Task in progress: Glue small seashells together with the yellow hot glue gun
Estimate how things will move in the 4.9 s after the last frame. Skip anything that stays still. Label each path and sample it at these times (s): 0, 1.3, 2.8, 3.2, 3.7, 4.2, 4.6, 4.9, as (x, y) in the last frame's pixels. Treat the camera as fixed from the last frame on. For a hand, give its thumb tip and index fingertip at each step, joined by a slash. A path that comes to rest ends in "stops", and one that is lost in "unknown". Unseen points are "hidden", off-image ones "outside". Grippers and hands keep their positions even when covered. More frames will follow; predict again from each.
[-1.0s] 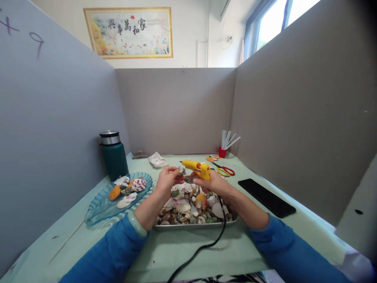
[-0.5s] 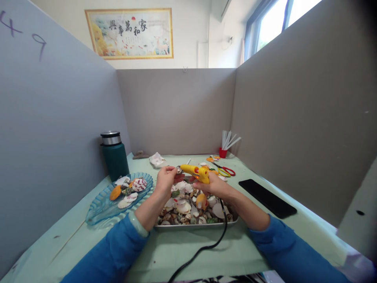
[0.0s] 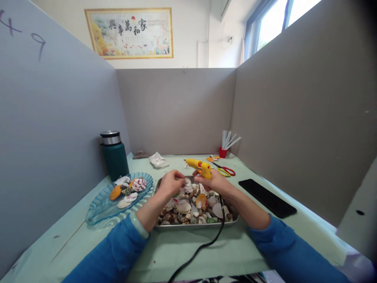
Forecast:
yellow hot glue gun: (201, 167) (206, 162) (198, 173) (197, 176) (197, 176) stops
left hand: (187, 180)/(183, 178) (197, 179)/(196, 178) (180, 165)/(179, 164) stops
right hand: (194, 178)/(194, 176) (197, 175)/(197, 173) (197, 182)/(195, 181) (197, 184)/(197, 184) (201, 184)/(196, 183) (201, 185)/(196, 182) stops

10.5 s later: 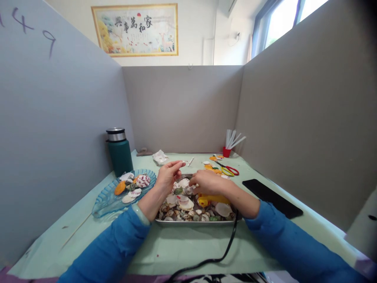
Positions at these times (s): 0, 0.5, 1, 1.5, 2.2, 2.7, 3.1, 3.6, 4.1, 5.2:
white seashell with dark speckles: hidden (189, 180) (197, 165) (195, 166) (194, 167) (194, 168) (194, 168) (193, 170) stops
tiny pale seashell: (184, 164) (184, 163) (186, 165) (186, 164) (187, 164) (188, 166) (190, 166) stops
left hand: (184, 163)/(182, 162) (184, 163)/(183, 163) (187, 164)/(185, 163) (186, 163)/(184, 163) (188, 164)/(187, 164) (188, 168)/(190, 166) (187, 169)/(194, 168) (189, 171)/(192, 168) (188, 171)/(190, 168) (189, 172)/(189, 170)
right hand: (195, 192)/(192, 188) (193, 181)/(192, 183) (200, 161)/(197, 163) (196, 168)/(194, 167) (194, 172)/(194, 163) (194, 172)/(194, 164) (194, 173)/(194, 163) (193, 176)/(192, 165) (193, 178)/(190, 167) (193, 180)/(190, 167)

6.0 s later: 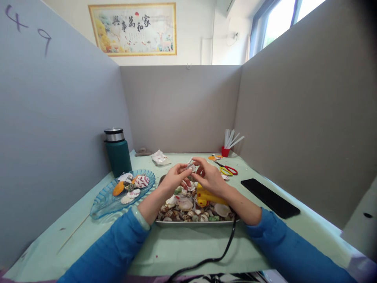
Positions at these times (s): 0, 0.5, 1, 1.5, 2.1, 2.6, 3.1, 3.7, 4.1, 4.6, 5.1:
left hand: (193, 169)/(191, 168) (191, 168)/(188, 166) (192, 169)/(191, 165) (193, 170)/(193, 164) (194, 171)/(196, 165) (193, 170)/(195, 166) (193, 171)/(195, 167) (194, 172)/(196, 173) (194, 173)/(195, 176) (192, 175)/(192, 179) (192, 177)/(189, 181)
right hand: (194, 175)/(192, 160) (192, 176)/(191, 163) (193, 173)/(192, 169) (193, 173)/(192, 170) (194, 173)/(192, 171) (193, 173)/(192, 171) (193, 173)/(194, 173) (193, 173)/(194, 174) (194, 174)/(191, 168) (193, 177)/(186, 170) (194, 178)/(187, 171)

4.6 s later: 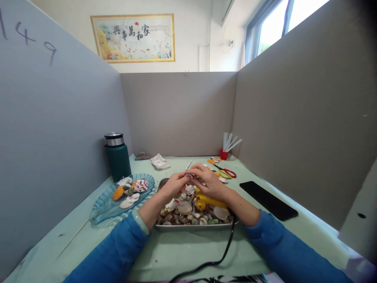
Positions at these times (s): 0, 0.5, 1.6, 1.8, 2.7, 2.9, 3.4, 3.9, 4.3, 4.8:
left hand: (191, 178)/(191, 182) (191, 180)/(188, 185) (193, 181)/(187, 189) (193, 181)/(188, 189) (193, 178)/(191, 184) (193, 179)/(193, 182) (193, 179)/(195, 181) stops

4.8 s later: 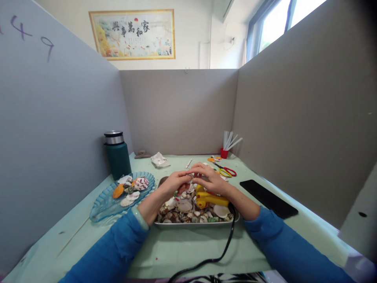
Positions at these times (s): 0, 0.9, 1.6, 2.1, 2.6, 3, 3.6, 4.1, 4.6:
yellow hot glue gun: (205, 199) (205, 199) (206, 188) (216, 155) (205, 166) (206, 168) stops
white seashell with dark speckles: (191, 176) (187, 172) (182, 171) (182, 167) stops
left hand: (193, 178)/(197, 178) (190, 171)/(191, 174) (182, 169)/(185, 171) (181, 164)/(184, 172) (180, 163)/(184, 169) (180, 162)/(182, 168) (184, 167)/(184, 166) stops
right hand: (194, 180)/(187, 173) (195, 180)/(190, 166) (208, 193)/(204, 183) (208, 165)/(204, 163) (200, 174)/(206, 185) (201, 175)/(205, 185) stops

